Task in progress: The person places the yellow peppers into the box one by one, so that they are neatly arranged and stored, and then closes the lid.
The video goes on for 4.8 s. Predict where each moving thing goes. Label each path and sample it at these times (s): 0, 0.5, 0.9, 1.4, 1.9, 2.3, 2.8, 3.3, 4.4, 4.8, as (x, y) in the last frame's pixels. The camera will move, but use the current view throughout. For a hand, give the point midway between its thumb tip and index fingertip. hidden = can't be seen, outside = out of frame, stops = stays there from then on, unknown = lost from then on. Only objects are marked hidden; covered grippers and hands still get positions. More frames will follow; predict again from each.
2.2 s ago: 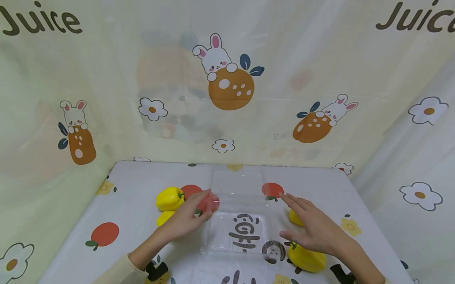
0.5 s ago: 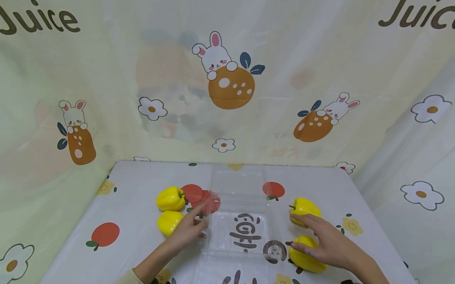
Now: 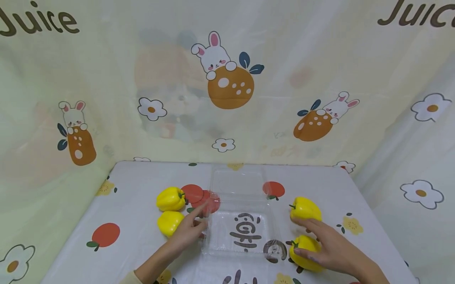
yellow bell pepper: (306, 254) (307, 253) (307, 251) (307, 252) (307, 251) (307, 250) (306, 247) (305, 241) (295, 230) (290, 229)
right hand: (296, 231) (298, 239) (301, 244) (303, 246) (303, 246) (303, 245) (303, 241) (301, 233) (292, 223) (286, 223)

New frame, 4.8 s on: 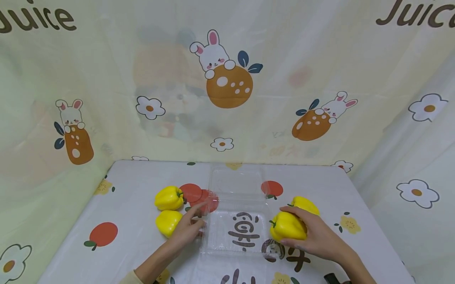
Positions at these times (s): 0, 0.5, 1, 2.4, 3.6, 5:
yellow bell pepper: (288, 228) (281, 227) (275, 228) (264, 232) (257, 237) (254, 238)
right hand: (284, 222) (278, 221) (272, 222) (262, 226) (256, 232) (254, 231)

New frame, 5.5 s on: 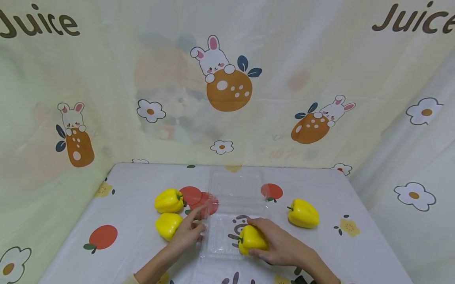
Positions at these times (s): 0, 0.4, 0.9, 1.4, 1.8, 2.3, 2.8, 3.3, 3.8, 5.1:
right hand: (254, 233) (257, 229) (267, 220) (282, 210) (292, 205) (300, 203) stops

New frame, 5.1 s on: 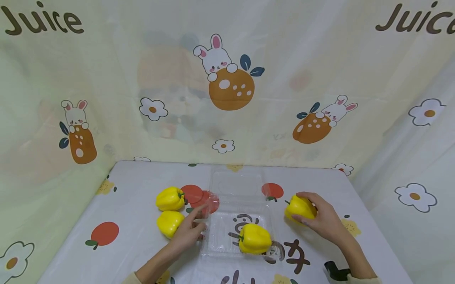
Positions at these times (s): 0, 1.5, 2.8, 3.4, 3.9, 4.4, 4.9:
yellow bell pepper: (301, 210) (284, 211) (272, 212) (270, 211) (266, 210) (263, 210) (261, 209)
right hand: (300, 203) (281, 207) (271, 208) (269, 206) (264, 207) (262, 207) (259, 207)

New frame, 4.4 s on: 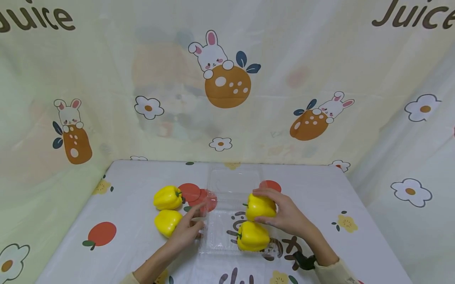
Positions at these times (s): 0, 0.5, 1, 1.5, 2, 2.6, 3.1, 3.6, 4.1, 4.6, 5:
yellow bell pepper: (261, 207) (258, 207) (258, 207) (256, 207) (256, 207) (255, 209) stops

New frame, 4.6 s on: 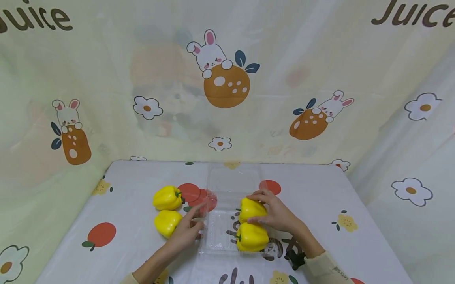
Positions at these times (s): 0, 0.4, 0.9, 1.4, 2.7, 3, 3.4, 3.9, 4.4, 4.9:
right hand: (253, 207) (253, 207) (253, 207) (254, 207) (267, 209) (270, 209) (275, 211) (275, 212) stops

